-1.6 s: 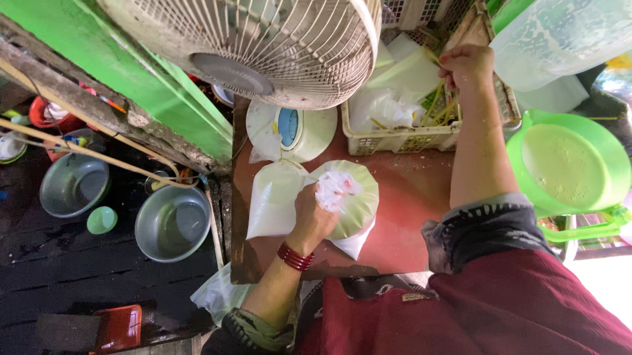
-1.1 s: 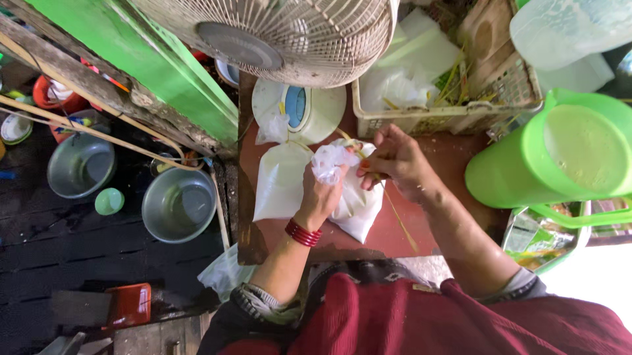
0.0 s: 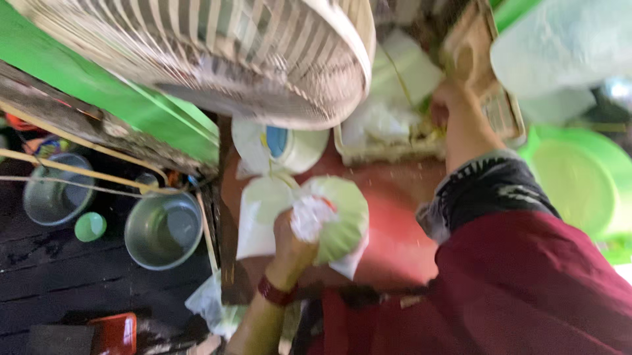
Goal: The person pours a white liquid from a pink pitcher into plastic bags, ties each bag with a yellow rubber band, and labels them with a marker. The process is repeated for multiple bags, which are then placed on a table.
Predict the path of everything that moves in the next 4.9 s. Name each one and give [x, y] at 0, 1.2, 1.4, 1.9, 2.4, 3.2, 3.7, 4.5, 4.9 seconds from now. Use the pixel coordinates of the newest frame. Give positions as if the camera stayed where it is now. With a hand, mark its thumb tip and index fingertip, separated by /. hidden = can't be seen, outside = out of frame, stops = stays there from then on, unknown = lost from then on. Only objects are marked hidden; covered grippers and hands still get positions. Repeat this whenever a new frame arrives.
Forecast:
large plastic bag of white liquid: [333, 223] [329, 221] [330, 217] [328, 221] [326, 228] [319, 225] [332, 233] [326, 224] [323, 224]
yellow tie strip: hidden [429, 118] [425, 112] [439, 64] [321, 194] [315, 175] [280, 223] [310, 183] [309, 197]
left hand: [320, 214]/[330, 210] [320, 216]/[331, 211] [320, 210]/[332, 205] [321, 212]/[330, 209] [320, 209]/[326, 201] [296, 221]/[298, 204] [320, 234]/[323, 232] [307, 204]/[311, 207] [308, 217]/[307, 214]
right hand: [437, 94]/[445, 92] [428, 106]/[432, 103] [417, 93]/[423, 90] [436, 52]/[439, 45] [334, 204]/[333, 192] [287, 273]/[277, 261] [278, 225]/[277, 223] [325, 259]/[318, 251] [286, 289]/[269, 278]

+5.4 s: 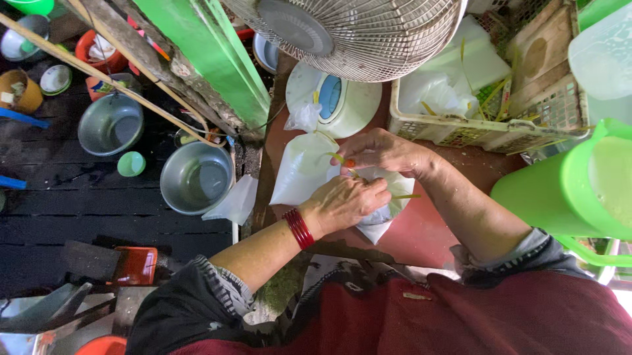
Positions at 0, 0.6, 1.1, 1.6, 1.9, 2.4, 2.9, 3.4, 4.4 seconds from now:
large plastic bag of white liquid: [381, 200] [381, 189] [379, 186] [380, 187] [385, 188] [385, 181] [383, 190] [389, 188] [381, 191]
yellow tie strip: [354, 174] [368, 209] [408, 199] [409, 149] [422, 183] [425, 193] [395, 164] [413, 184] [408, 154]
left hand: [370, 197]/[373, 200] [382, 161]/[385, 169] [394, 206]/[388, 200] [389, 204]/[398, 196] [395, 188]/[398, 190] [393, 191]/[397, 188] [397, 208]/[407, 203] [392, 187]/[398, 182] [383, 178]/[387, 161]
right hand: [350, 167]/[339, 163] [406, 217]/[395, 200] [404, 173]/[403, 172] [410, 158]/[408, 164] [427, 175]/[424, 180] [373, 240]/[362, 228] [396, 151]/[387, 151] [417, 171]/[411, 165] [401, 171]/[398, 161]

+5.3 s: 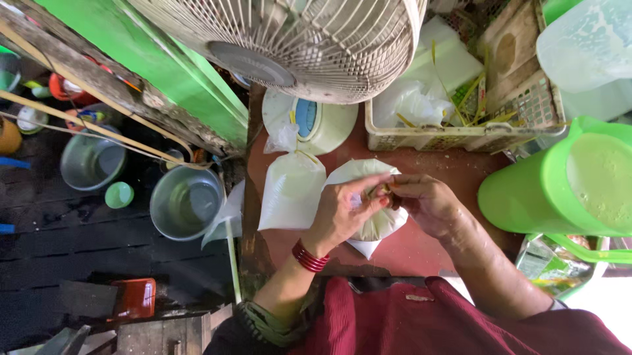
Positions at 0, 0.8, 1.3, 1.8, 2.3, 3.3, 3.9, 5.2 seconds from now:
large plastic bag of white liquid: [367, 205] [370, 207] [369, 210] [366, 207] [368, 212] [367, 213] [363, 210] [386, 196]
yellow tie strip: [386, 192] [375, 201] [387, 195] [368, 197] [371, 186] [355, 161] [356, 181] [408, 158]
left hand: [381, 200]/[386, 176] [371, 171]/[378, 169] [385, 196]/[395, 178] [347, 169]/[350, 171] [362, 191]/[368, 185] [363, 163]/[363, 172] [353, 183]/[355, 185] [383, 207]/[362, 160]
right hand: [397, 185]/[385, 189] [388, 195]/[380, 198] [396, 189]/[389, 192] [391, 217]/[384, 212] [378, 185]/[380, 193] [380, 179]/[375, 179] [366, 181]/[363, 167] [416, 203]/[428, 174]

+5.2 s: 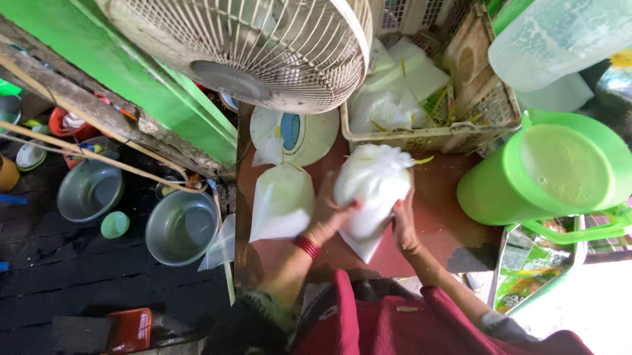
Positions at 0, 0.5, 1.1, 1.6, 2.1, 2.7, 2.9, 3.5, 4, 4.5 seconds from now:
large plastic bag of white liquid: [371, 199] [358, 201] [360, 201] [358, 196] stops
yellow tie strip: [385, 160] hidden hidden hidden hidden [350, 149] stops
marker pen: hidden hidden hidden hidden [447, 109] [419, 206] [405, 191] [372, 200] [398, 198] [406, 196]
left hand: [365, 204]/[344, 165] [420, 246]/[369, 189] [383, 244]/[380, 196] [354, 215]/[356, 193] [386, 177]/[372, 152] [376, 253]/[376, 263] [371, 248]/[357, 249] [368, 253]/[352, 255] [365, 256]/[351, 254] [364, 258]/[351, 253]
right hand: [397, 201]/[408, 176] [388, 154]/[357, 161] [433, 61]/[431, 68] [429, 70]/[429, 74] [456, 84]/[443, 98] [428, 183]/[401, 185] [411, 175]/[378, 182] [358, 201]/[352, 190] [382, 196]/[372, 187] [391, 192]/[382, 185]

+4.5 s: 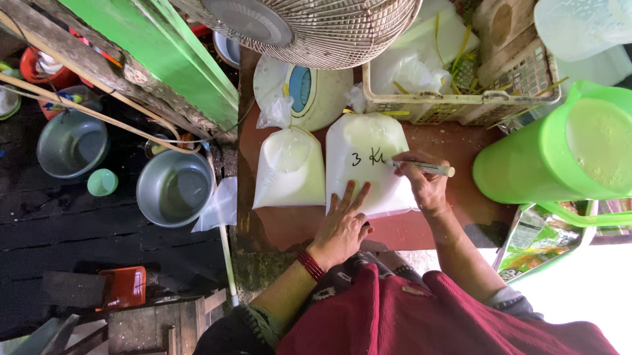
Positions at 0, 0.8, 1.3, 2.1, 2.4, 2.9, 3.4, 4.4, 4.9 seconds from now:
marker pen: [423, 168] [420, 164] [380, 210] [394, 207] [403, 205] [415, 200] [426, 192] [324, 147] [323, 149]
left hand: [372, 229]/[358, 224] [370, 234]/[353, 225] [359, 252]/[341, 246] [358, 253]/[344, 245] [358, 252]/[342, 244] [358, 254]/[341, 244] [358, 253]/[343, 246] [279, 183]/[282, 183] [283, 204]/[284, 205]
right hand: [407, 162]/[398, 155] [406, 162]/[399, 152] [367, 206]/[362, 202] [380, 200]/[376, 197] [386, 195]/[379, 192] [401, 193]/[394, 188] [414, 186]/[406, 178] [321, 148]/[311, 127] [317, 148]/[305, 135]

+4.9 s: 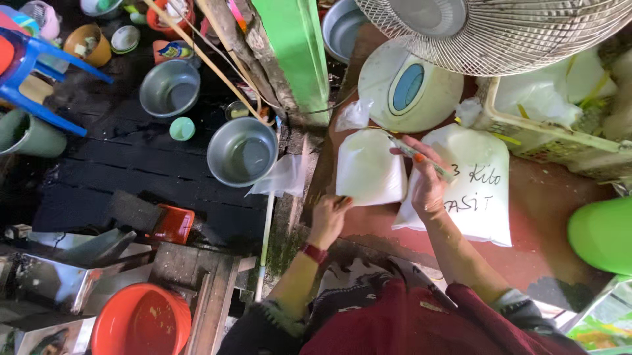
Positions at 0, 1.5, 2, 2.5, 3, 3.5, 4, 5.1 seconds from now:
marker pen: [422, 159] [397, 176] [387, 179] [399, 180] [410, 179] [419, 176] [410, 177] [394, 213]
left hand: [351, 200]/[350, 201] [373, 231]/[361, 221] [373, 232]/[361, 223] [372, 233]/[362, 225] [371, 234]/[361, 225] [371, 236]/[362, 226] [370, 237]/[360, 228] [367, 247]/[357, 237]
right hand: [418, 156]/[407, 140] [387, 178]/[382, 163] [378, 179]/[373, 165] [390, 177]/[385, 165] [399, 179]/[392, 168] [405, 172]/[402, 169] [397, 180]/[395, 168] [387, 208]/[384, 196]

